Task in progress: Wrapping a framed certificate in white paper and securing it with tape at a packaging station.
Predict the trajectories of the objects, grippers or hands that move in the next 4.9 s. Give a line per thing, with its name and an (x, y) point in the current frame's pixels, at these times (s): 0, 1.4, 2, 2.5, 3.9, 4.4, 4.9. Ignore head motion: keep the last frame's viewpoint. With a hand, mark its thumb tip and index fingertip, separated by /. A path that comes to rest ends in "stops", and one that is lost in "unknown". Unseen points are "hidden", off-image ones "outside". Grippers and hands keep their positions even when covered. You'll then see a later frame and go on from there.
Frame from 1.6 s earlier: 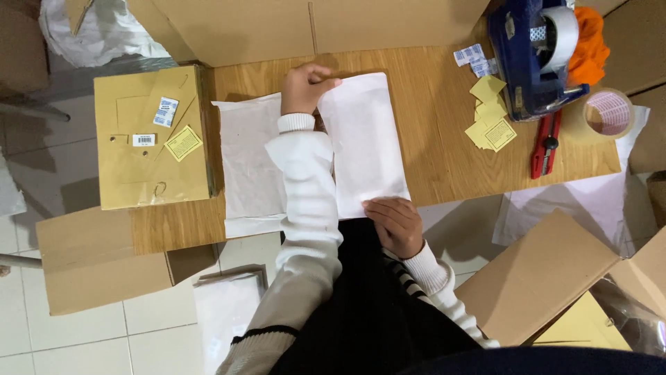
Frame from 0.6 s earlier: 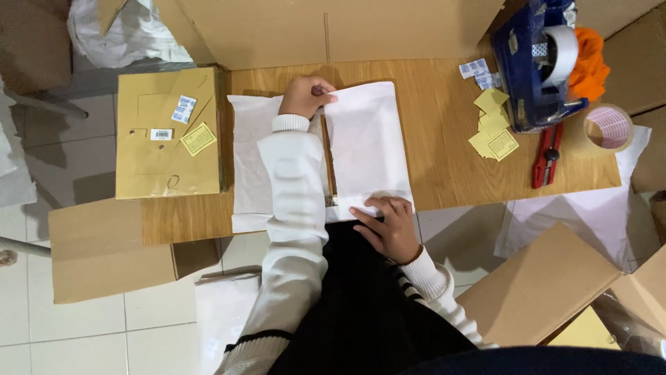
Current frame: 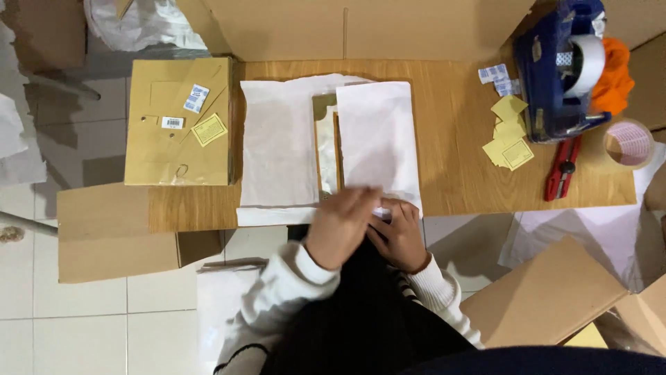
white wrapping paper: (333, 149) (342, 166) (344, 165) (341, 156) stops
framed certificate: (333, 149) (338, 168) (336, 168) (336, 167) (336, 165) (334, 166) (335, 172)
left hand: (377, 202)/(382, 192) (262, 197)/(272, 178) (292, 188)/(270, 172) (291, 187)/(269, 170) (291, 186)/(270, 170) (286, 186)/(256, 169) (264, 188)/(261, 183)
right hand: (364, 226)/(367, 221) (385, 230)/(412, 202) (393, 203)/(400, 198) (371, 206)/(384, 185) (386, 238)/(382, 220) (376, 230)/(383, 215) (372, 233)/(376, 226)

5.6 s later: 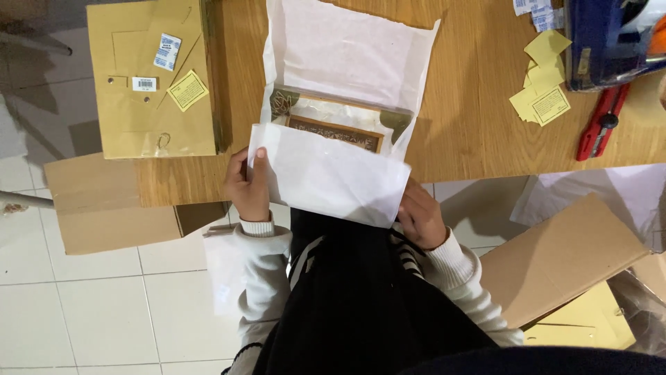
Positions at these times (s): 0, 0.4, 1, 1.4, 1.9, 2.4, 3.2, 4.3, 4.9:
framed certificate: (335, 134) (336, 131) (338, 130) (338, 130) (337, 127) (337, 128) (343, 131) (344, 127) (345, 120)
left hand: (258, 152)/(256, 150) (270, 139)/(264, 134) (273, 139)/(277, 126) (273, 138)/(273, 126) (273, 124)/(269, 117) (269, 120)/(259, 103) (282, 144)/(275, 134) (282, 127)/(281, 103) (293, 127)/(271, 101)
right hand: (398, 206)/(386, 198) (402, 177)/(408, 165) (405, 168)/(408, 166) (407, 161)/(410, 161) (402, 151)/(411, 146) (398, 150)/(404, 147) (416, 125)/(417, 124) (416, 118)/(410, 87) (413, 88)/(420, 72)

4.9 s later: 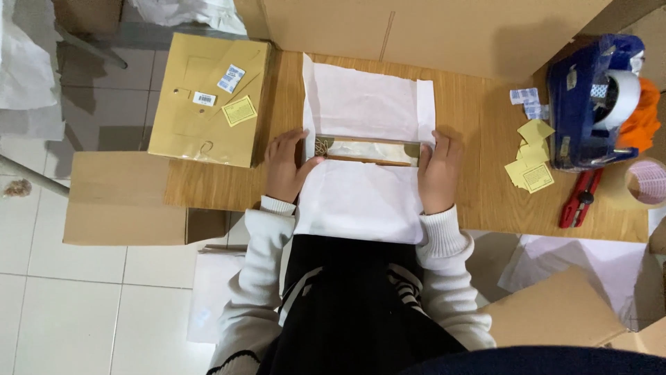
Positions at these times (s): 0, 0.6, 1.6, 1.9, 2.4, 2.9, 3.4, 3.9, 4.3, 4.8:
white wrapping paper: (365, 153) (366, 154) (368, 154) (369, 155) (366, 165) (365, 173) stops
left hand: (321, 157)/(307, 133) (324, 152)/(311, 133) (311, 131)/(306, 122) (311, 131)/(304, 126) (311, 134)/(307, 128) (309, 134)/(310, 127) (306, 133)/(312, 134) (308, 136)/(314, 130) (308, 136)/(300, 115) (309, 137)/(310, 124)
right hand: (426, 143)/(434, 132) (425, 146)/(426, 143) (426, 145)/(436, 136) (424, 149)/(434, 139) (425, 148)/(433, 141) (428, 150)/(433, 152) stops

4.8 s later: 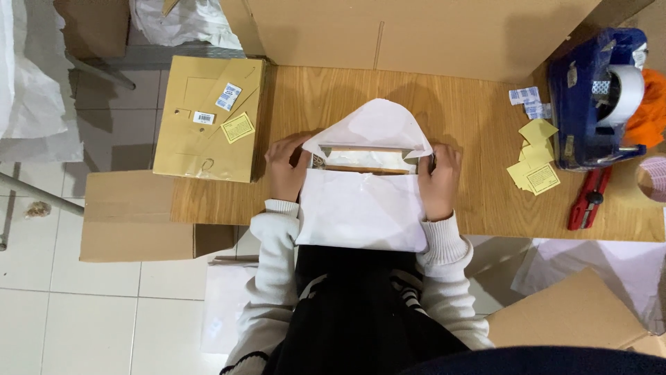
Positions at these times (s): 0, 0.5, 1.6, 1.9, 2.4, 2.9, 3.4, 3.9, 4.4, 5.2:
white wrapping paper: (365, 179) (365, 177) (365, 176) (364, 188) (363, 198) stops
left hand: (306, 148)/(307, 136) (304, 142)/(311, 145) (308, 140)/(304, 129) (313, 147)/(311, 141) (323, 163)/(313, 151) (327, 189)/(319, 147) (325, 188)/(319, 151) (323, 169)/(307, 157) (314, 180)/(311, 171) (305, 181)/(307, 176)
right hand: (427, 155)/(428, 155) (428, 154)/(428, 154) (427, 156)/(427, 153) (426, 156)/(430, 153) (418, 156)/(424, 154) (418, 158)/(424, 155) (417, 190)/(424, 152) (419, 185)/(421, 161) (437, 181)/(420, 177) (414, 192)/(433, 183)

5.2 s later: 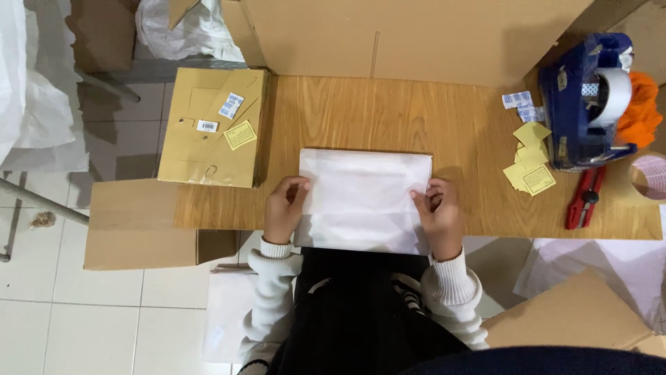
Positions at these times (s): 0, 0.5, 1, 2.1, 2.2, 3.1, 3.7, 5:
white wrapping paper: (363, 201) (365, 200) (365, 200) (366, 201) (366, 201) (363, 202) (367, 179) (371, 172)
left hand: (305, 184)/(307, 179) (306, 192)/(297, 183) (301, 198)/(297, 190) (317, 213)/(314, 199) (315, 211)/(313, 199) (312, 206)/(313, 199) (317, 189)/(315, 181) (334, 195)/(333, 188)
right hand: (413, 193)/(430, 184) (414, 193)/(429, 192) (422, 186)/(434, 188) (425, 193)/(419, 193) (425, 194)/(422, 194) (400, 192)/(415, 161) (397, 198)/(405, 168) (333, 230)/(352, 193)

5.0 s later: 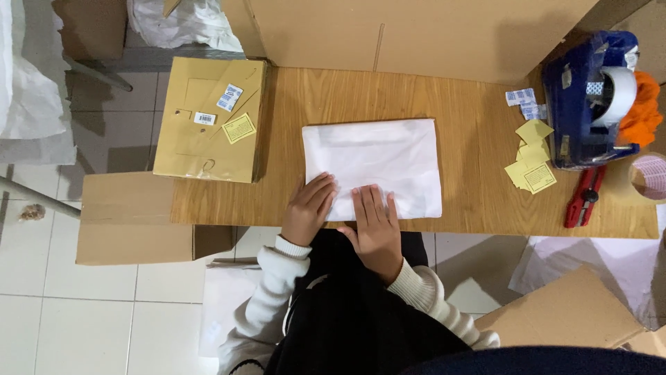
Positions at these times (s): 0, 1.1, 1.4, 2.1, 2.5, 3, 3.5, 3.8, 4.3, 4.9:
left hand: (335, 193)/(334, 185) (352, 179)/(340, 157) (358, 163)/(329, 131) (360, 165)/(328, 130) (357, 173)/(327, 133) (348, 174)/(326, 135) (347, 168)/(328, 130) (348, 192)/(331, 153) (362, 224)/(348, 171) (361, 220)/(348, 172)
right hand: (334, 228)/(353, 191) (395, 180)/(427, 159) (396, 179)/(427, 158) (384, 159)/(411, 128) (390, 166)/(415, 132) (399, 169)/(417, 143) (399, 171)/(419, 146) (407, 171)/(419, 153) (414, 174)/(417, 161) (636, 114)/(625, 147)

